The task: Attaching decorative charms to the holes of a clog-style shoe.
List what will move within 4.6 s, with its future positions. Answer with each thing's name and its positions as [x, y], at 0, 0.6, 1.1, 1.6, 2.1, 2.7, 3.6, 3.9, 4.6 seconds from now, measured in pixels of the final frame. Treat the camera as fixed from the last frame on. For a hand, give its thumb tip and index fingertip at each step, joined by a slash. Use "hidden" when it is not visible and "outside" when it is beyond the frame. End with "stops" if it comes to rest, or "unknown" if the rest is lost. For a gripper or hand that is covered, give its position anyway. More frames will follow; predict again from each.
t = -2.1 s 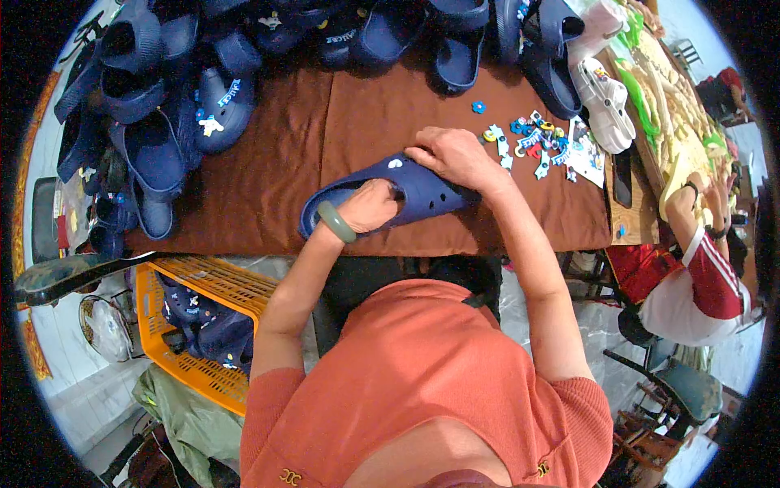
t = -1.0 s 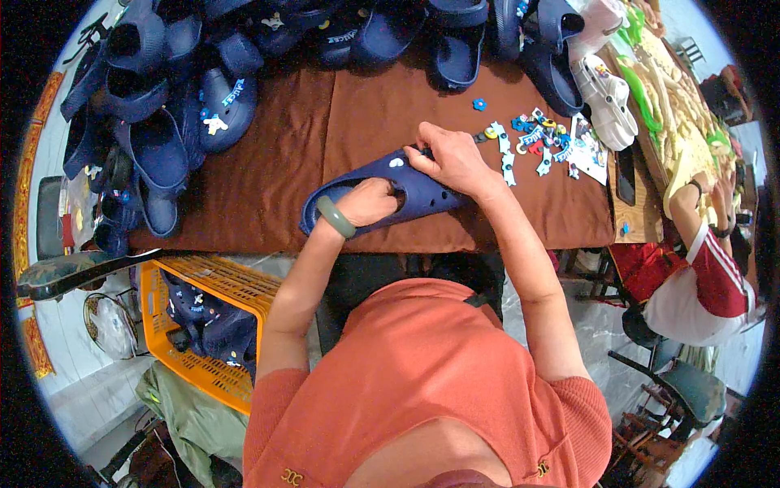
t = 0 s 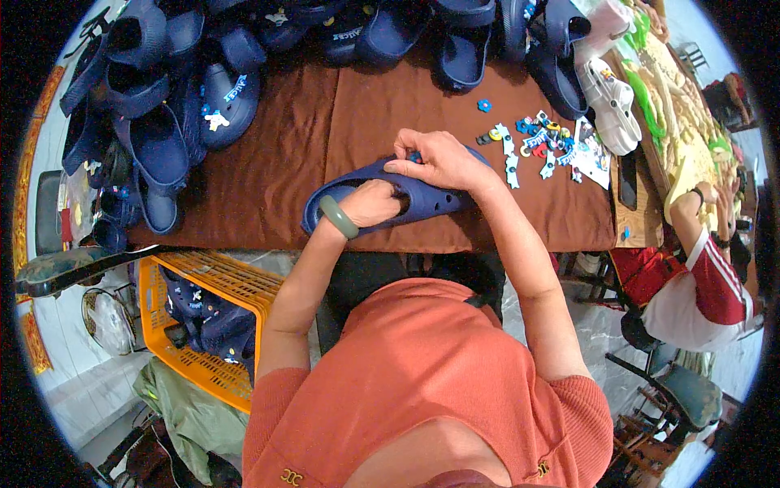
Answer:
small white charm: [396, 161] hidden hidden hidden [465, 128] stops
Alice banner charm: [505, 138] [505, 138] [505, 138] [505, 138] [505, 138] [510, 138] [465, 158] [463, 157] [471, 165]
blue flower charm: [414, 156] hidden hidden [482, 116] [472, 122] stops
right hand: [390, 168]/[400, 157] [389, 160]/[397, 158] [403, 116]/[407, 124] [462, 116]/[466, 113] [516, 131]/[519, 127] [503, 141]/[513, 130] [474, 173]/[476, 161] [477, 176]/[477, 163] [461, 176]/[474, 160]

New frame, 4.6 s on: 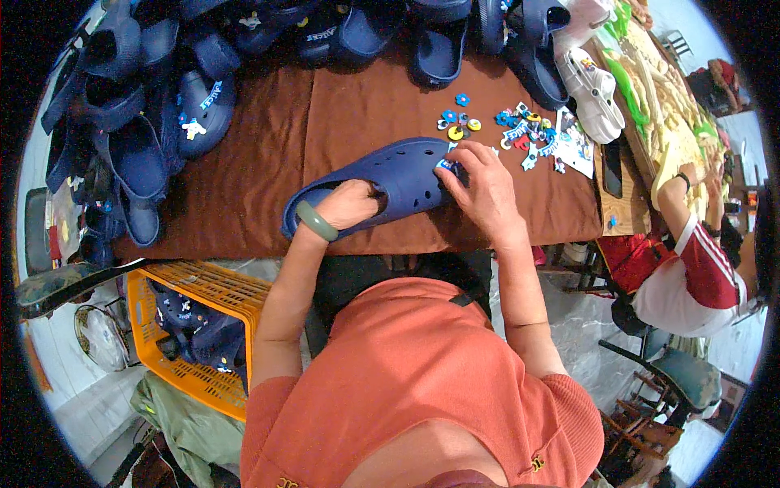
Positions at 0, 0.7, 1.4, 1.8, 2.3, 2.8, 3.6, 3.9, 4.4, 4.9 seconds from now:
Alice banner charm: [493, 166] [493, 166] [493, 166] [496, 165] [489, 166] [398, 161] [384, 161] [382, 162] [392, 159] [389, 159]
left hand: [376, 199]/[373, 197] [379, 199]/[372, 201] [367, 199]/[370, 198] [361, 195]/[360, 192] [385, 219]/[385, 200] [390, 213]/[385, 203] [373, 205]/[369, 204] [372, 204]/[370, 201] [376, 204]/[374, 200] [368, 203]/[365, 199]
right hand: [440, 172]/[453, 155] [456, 175]/[455, 158] [430, 192]/[429, 166] [485, 177]/[495, 166] [492, 175]/[497, 166] [425, 161]/[418, 151] [418, 172]/[397, 167] [419, 181]/[398, 162] [427, 164]/[428, 150] [426, 129]/[423, 115]

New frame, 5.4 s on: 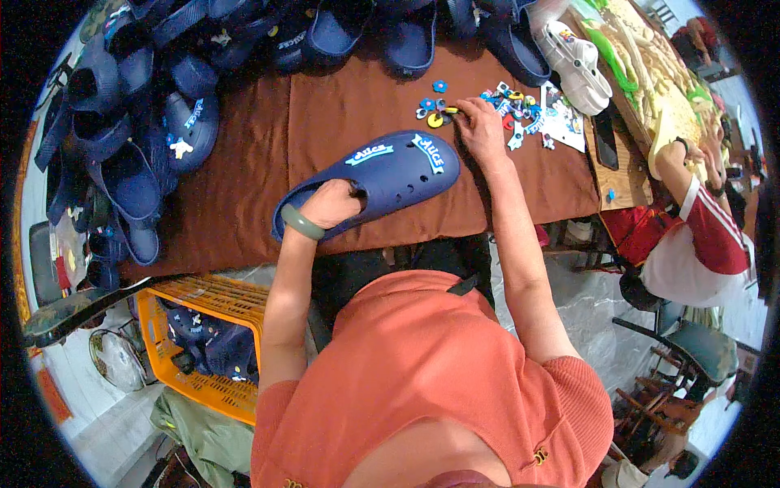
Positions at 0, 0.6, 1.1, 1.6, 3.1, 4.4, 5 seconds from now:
small white charm: [420, 113] [420, 113] [420, 113] [420, 113] [420, 113] [406, 201] [403, 200]
round yellow charm: [451, 110] [426, 181] [421, 179] [416, 181] [415, 165] stops
right hand: [453, 113]/[455, 103] [435, 190]/[436, 175] [432, 180]/[435, 167] [437, 202]/[423, 178] [452, 124]/[452, 118] [414, 209]/[413, 206] [406, 207]/[414, 202]

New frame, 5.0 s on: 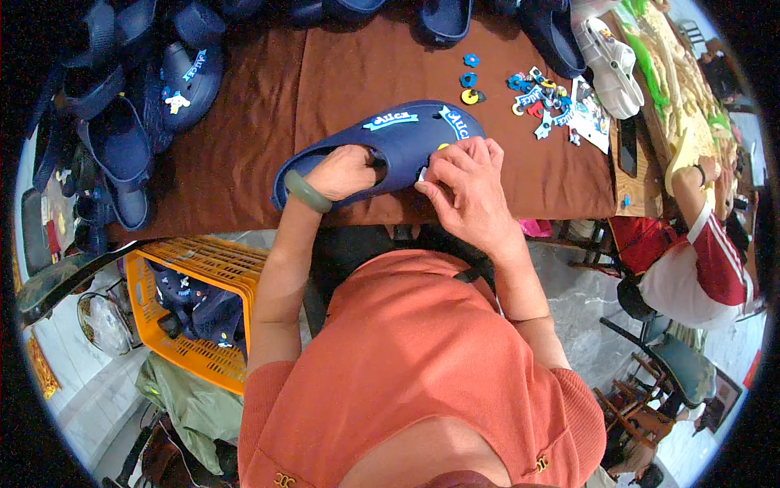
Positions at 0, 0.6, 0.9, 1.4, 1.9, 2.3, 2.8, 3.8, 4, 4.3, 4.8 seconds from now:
navy blue clog: [385, 151] [375, 143] [376, 141] [373, 137] [375, 141] stops
small white charm: [423, 176] [411, 160] [418, 161] [415, 157] [409, 161] [413, 156] [423, 153] [421, 163] [419, 157] stops
left hand: [374, 171]/[368, 171] [367, 155]/[375, 151] [366, 155]/[363, 152] [361, 156]/[362, 151] [363, 157]/[360, 155] [367, 160]/[362, 157] [370, 162]/[371, 156] [375, 166]/[371, 164] [380, 160]/[379, 158] [381, 156]/[385, 154] [371, 155]/[370, 152]
right hand: [426, 185]/[435, 180] [421, 164]/[418, 156] [413, 180]/[423, 168] [411, 169]/[422, 148] [408, 172]/[416, 156] [410, 158]/[416, 151] [420, 156]/[429, 150] [431, 167]/[431, 154] [425, 160]/[427, 145] [426, 157]/[425, 136] [435, 153]/[434, 120]

